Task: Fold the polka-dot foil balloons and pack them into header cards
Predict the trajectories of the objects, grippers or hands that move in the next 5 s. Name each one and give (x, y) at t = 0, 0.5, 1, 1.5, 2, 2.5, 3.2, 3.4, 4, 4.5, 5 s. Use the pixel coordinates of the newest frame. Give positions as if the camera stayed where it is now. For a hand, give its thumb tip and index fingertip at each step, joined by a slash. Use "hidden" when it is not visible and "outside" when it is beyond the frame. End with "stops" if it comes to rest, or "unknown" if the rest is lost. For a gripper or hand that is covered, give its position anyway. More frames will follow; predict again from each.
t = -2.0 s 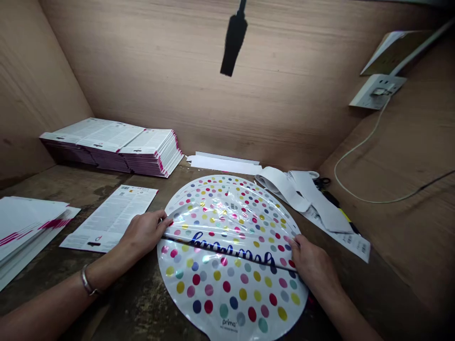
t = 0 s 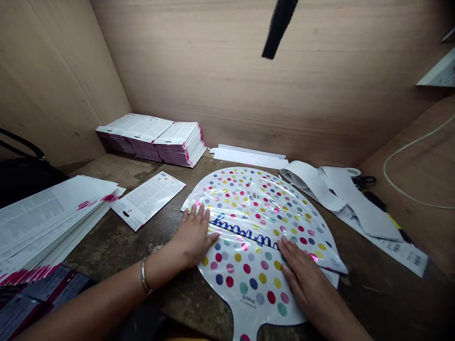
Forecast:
polka-dot foil balloon: (259, 214) (255, 211) (251, 210) (257, 264) (237, 280) (246, 220) (245, 217) (245, 217) (257, 222) (249, 218) (248, 218)
left hand: (218, 235)/(213, 212) (240, 246)/(249, 231) (244, 238)/(249, 224) (230, 248)/(236, 241) (210, 258)/(219, 254) (211, 221)/(209, 225) (212, 222)/(216, 215) (211, 221)/(217, 220) (247, 235)/(248, 213) (244, 234)/(244, 209) (220, 222)/(222, 204)
right hand: (283, 265)/(277, 242) (285, 266)/(276, 242) (319, 266)/(301, 251) (302, 323)/(277, 265) (285, 281)/(270, 247) (285, 231)/(284, 242) (283, 229)/(286, 240) (282, 228)/(285, 238) (285, 229)/(290, 219) (257, 235)/(253, 218) (252, 236)/(249, 219)

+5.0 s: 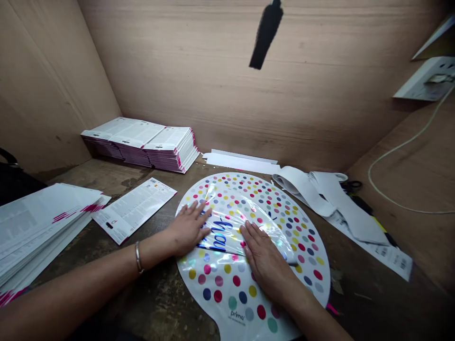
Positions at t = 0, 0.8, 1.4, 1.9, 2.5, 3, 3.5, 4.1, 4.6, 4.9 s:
polka-dot foil balloon: (240, 227) (238, 220) (239, 270) (240, 248) (242, 248) (252, 252) (254, 252) (249, 258) (234, 261) (239, 241)
left hand: (211, 232)/(214, 213) (228, 196)/(227, 192) (202, 261)/(210, 264) (205, 237)/(203, 242) (209, 231)/(215, 228) (240, 253)/(242, 227) unknown
right hand: (245, 246)/(241, 228) (265, 219)/(278, 197) (279, 294)/(262, 279) (275, 267)/(279, 284) (273, 257)/(276, 261) (254, 274)/(247, 248) (252, 230)/(252, 219) (258, 240)/(254, 238) (259, 280)/(242, 265) (259, 256)/(262, 270)

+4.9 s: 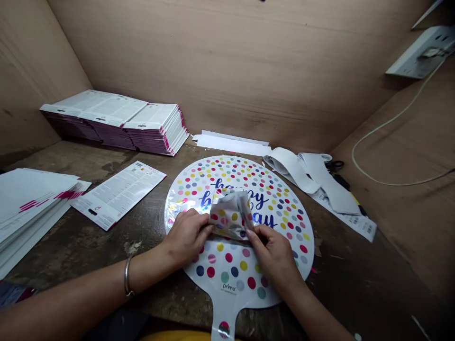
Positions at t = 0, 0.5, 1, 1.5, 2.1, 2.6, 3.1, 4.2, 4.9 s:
polka-dot foil balloon: (231, 218) (233, 218) (236, 216) (242, 233) (219, 226) (273, 223) (317, 221) (281, 257) (276, 260)
white and pink header card: (32, 194) (32, 194) (32, 194) (32, 194) (32, 194) outside (211, 250) (221, 244) (221, 244)
left hand: (211, 226)/(209, 232) (215, 219)/(215, 210) (227, 235)/(232, 221) (225, 228)/(228, 232) (187, 222)/(192, 215) outside (205, 279)/(214, 258) (221, 285)/(236, 217) (217, 284)/(238, 218)
right hand: (250, 231)/(252, 242) (251, 227)/(248, 227) (255, 234)/(243, 212) (262, 243)/(240, 224) unknown

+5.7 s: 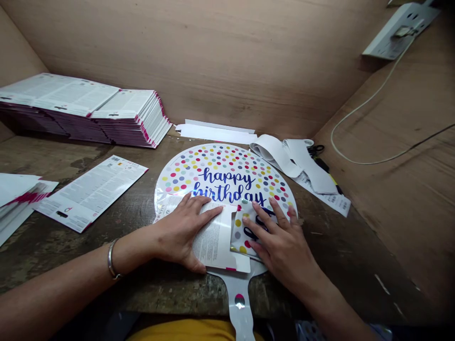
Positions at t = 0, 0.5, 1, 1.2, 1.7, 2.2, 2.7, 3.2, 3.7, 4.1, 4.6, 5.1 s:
polka-dot foil balloon: (257, 234) (251, 246) (247, 246) (248, 247) hidden hidden hidden hidden hidden hidden hidden hidden
white and pink header card: (203, 235) (204, 236) (201, 236) (201, 235) (211, 244) (213, 227) (216, 219) (216, 220) (217, 219) (218, 222) (214, 219) (214, 215)
left hand: (203, 274)/(222, 209) (199, 275)/(222, 210) (200, 277)/(221, 211) (200, 277)/(221, 211) (204, 280)/(233, 236) (208, 263)/(228, 234) (204, 255)/(210, 235) (203, 249)/(209, 233) (202, 251)/(210, 234) (201, 251)/(210, 234) (195, 245)/(206, 235) (207, 259)/(213, 255)
right hand: (256, 238)/(245, 217) (247, 256)/(233, 234) (270, 227)/(268, 221) (266, 240)/(271, 251) (247, 239)/(244, 239) (248, 248)/(235, 232) (228, 233)/(228, 237) (218, 240)/(212, 244) (222, 244)/(217, 249) (214, 237)/(210, 242) (290, 269)/(284, 259) (229, 262)/(223, 248)

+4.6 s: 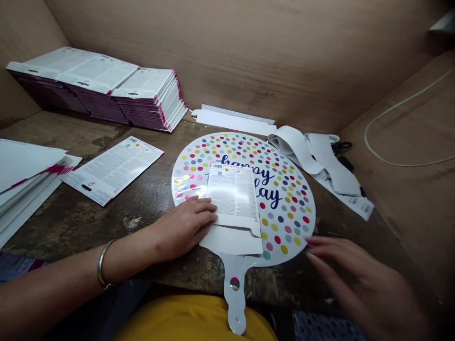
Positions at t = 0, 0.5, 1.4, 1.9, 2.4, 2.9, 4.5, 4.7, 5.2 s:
white and pink header card: (232, 207) (232, 203) (235, 196) (233, 200) (235, 207) (236, 208) (112, 164) stops
left hand: (210, 230)/(221, 222) (221, 245)/(226, 242) (218, 220)/(208, 179) (242, 231)/(238, 212) (240, 235)/(236, 214) (240, 237)/(236, 219) (221, 234)/(224, 236) (226, 251)/(232, 228) (221, 227)/(219, 223)
right hand: (306, 265)/(301, 254) (242, 250)/(237, 236) (258, 213)/(259, 218) (259, 238)/(259, 213) (251, 243)/(246, 216) (264, 262)/(260, 267) (248, 278)/(242, 239) (250, 253)/(238, 242) (258, 239)/(259, 227)

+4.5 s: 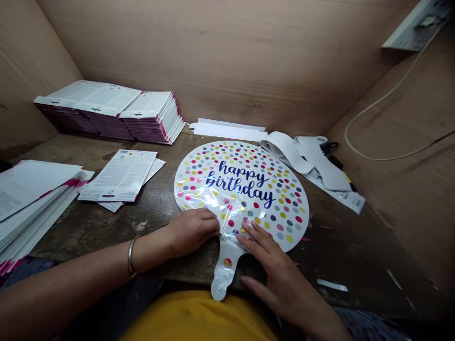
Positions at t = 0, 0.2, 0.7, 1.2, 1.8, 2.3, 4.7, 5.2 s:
polka-dot foil balloon: (240, 191) (241, 192) (236, 185) (237, 184) (241, 182) (235, 182) hidden (265, 170)
left hand: (219, 231)/(222, 233) (223, 244)/(228, 225) (219, 224)/(217, 221) (227, 216)/(223, 222) (228, 189)/(227, 199) (228, 194)/(223, 208) (219, 171)/(207, 140) (231, 164)/(242, 153)
right hand: (246, 270)/(237, 234) (246, 246)/(234, 237) (251, 231)/(251, 221) (241, 228)/(239, 215) (241, 267)/(232, 264) (278, 217)/(285, 188) unknown

